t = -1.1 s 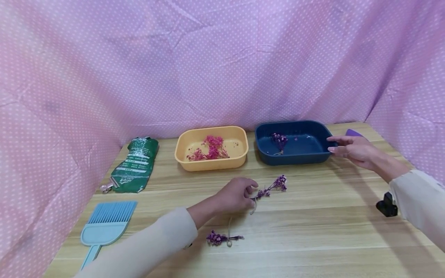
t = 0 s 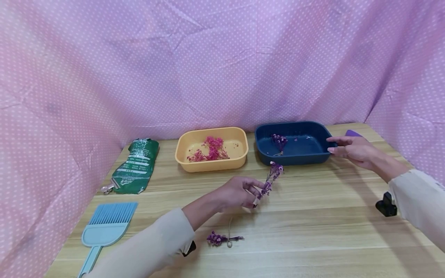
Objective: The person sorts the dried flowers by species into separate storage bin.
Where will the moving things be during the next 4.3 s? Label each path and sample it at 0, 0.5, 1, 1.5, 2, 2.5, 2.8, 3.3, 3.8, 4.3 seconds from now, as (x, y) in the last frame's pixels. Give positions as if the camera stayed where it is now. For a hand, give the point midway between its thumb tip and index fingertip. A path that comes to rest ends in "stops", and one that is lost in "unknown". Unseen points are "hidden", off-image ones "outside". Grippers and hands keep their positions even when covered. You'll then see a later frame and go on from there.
long purple dried flower sprig: (270, 178) (273, 166) (274, 148) (271, 134) (268, 143) stops
short purple dried flower bunch: (222, 239) (222, 239) (222, 239) (222, 239) (222, 239) (222, 239) (222, 239) (222, 239) (227, 240) (227, 229)
left hand: (259, 197) (265, 184) (272, 160) (273, 145) (265, 144) (255, 166) (247, 190) (233, 229) (224, 246) (228, 234)

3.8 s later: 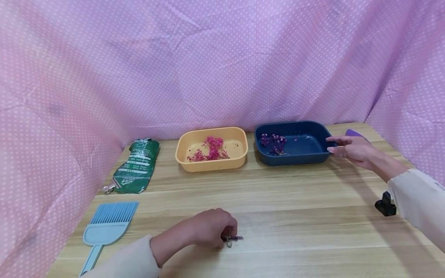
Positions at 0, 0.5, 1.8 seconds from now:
short purple dried flower bunch: (226, 239) (227, 228) (248, 162)
left hand: (223, 245) (227, 233) (254, 156)

